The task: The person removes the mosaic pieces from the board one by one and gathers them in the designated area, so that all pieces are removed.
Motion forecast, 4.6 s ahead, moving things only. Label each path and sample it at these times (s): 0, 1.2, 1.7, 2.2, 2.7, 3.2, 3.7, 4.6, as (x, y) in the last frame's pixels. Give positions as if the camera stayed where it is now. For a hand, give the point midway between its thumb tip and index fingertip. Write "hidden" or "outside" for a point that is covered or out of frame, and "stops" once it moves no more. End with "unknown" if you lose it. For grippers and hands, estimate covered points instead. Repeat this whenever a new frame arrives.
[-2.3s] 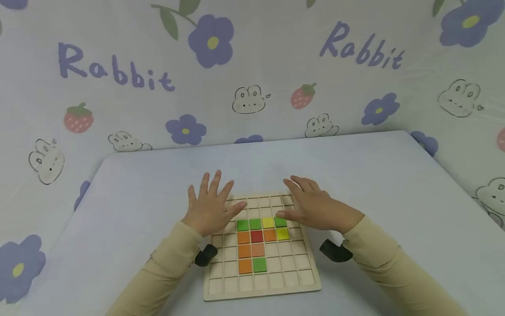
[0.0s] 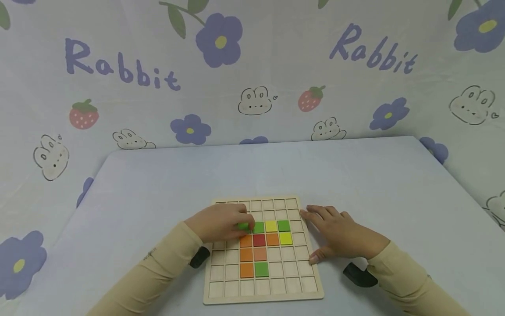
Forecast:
green square tile: (245, 226) (198, 217) stops
green square tile: (259, 227) (259, 227) (259, 227) (259, 227) (259, 227) (257, 230) (259, 227) (241, 213)
left hand: (254, 226) (209, 217) (210, 217) (232, 211) (260, 220) (265, 225) (265, 222) (250, 214)
right hand: (304, 228) (303, 227) (303, 227) (303, 230) (303, 233) (299, 239) unknown

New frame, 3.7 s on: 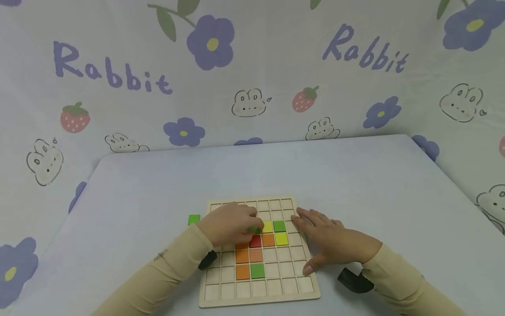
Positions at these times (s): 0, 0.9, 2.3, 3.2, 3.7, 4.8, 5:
green square tile: (255, 229) (236, 215) (181, 222) stops
left hand: (261, 224) (245, 216) (194, 219) (211, 203) (264, 208) (277, 224) (276, 224)

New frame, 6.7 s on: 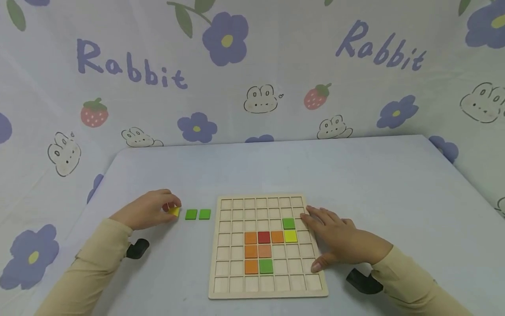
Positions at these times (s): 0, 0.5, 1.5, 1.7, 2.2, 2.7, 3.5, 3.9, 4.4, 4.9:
green square tile: (289, 224) (289, 224) (289, 224) (289, 224) (289, 224) (289, 223) (285, 222) (255, 217) (206, 224) (203, 227)
left hand: (190, 209) (193, 212) (267, 203) (286, 211) (297, 218) (297, 220) (292, 222) (265, 217) (220, 222) (215, 225)

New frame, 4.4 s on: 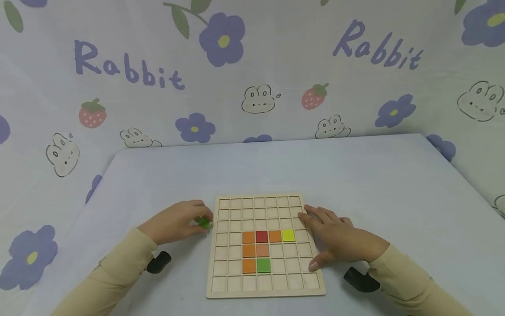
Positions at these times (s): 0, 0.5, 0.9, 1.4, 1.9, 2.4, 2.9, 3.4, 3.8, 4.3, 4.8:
orange square tile: (249, 237) (249, 237) (249, 237) (249, 237) (249, 236) (249, 237) (247, 236) (228, 219) (191, 221) (185, 227) (185, 228)
left hand: (218, 222) (213, 225) (214, 225) (254, 226) (260, 231) (258, 232) (258, 232) (239, 217) (206, 218) (200, 224) (198, 224)

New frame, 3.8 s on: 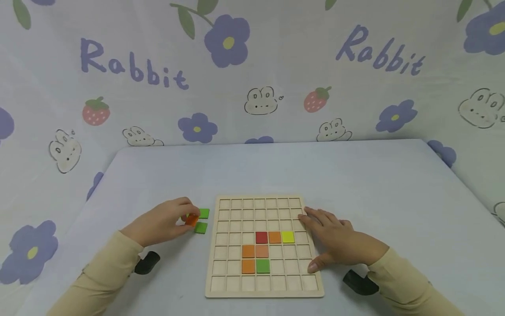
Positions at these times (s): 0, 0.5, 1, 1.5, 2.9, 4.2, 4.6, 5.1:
red square tile: (261, 238) (261, 238) (261, 238) (261, 238) (263, 237) (223, 235) (199, 241) (197, 245)
left hand: (206, 217) (200, 224) (199, 224) (199, 224) (272, 233) (233, 233) (208, 238) (207, 242)

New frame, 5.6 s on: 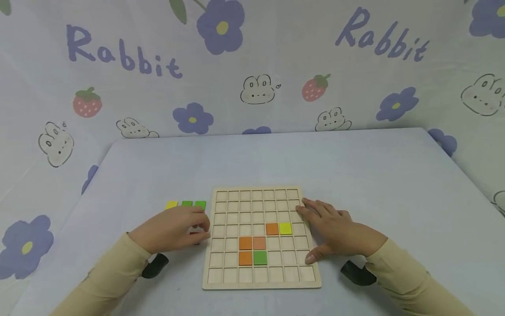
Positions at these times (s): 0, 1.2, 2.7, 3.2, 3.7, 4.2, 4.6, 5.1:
orange square tile: (272, 229) (274, 229) (269, 227) (195, 220) (168, 223) stops
left hand: (216, 229) (280, 225) (275, 225) (206, 219) (181, 220) (180, 217) (226, 210) (277, 217)

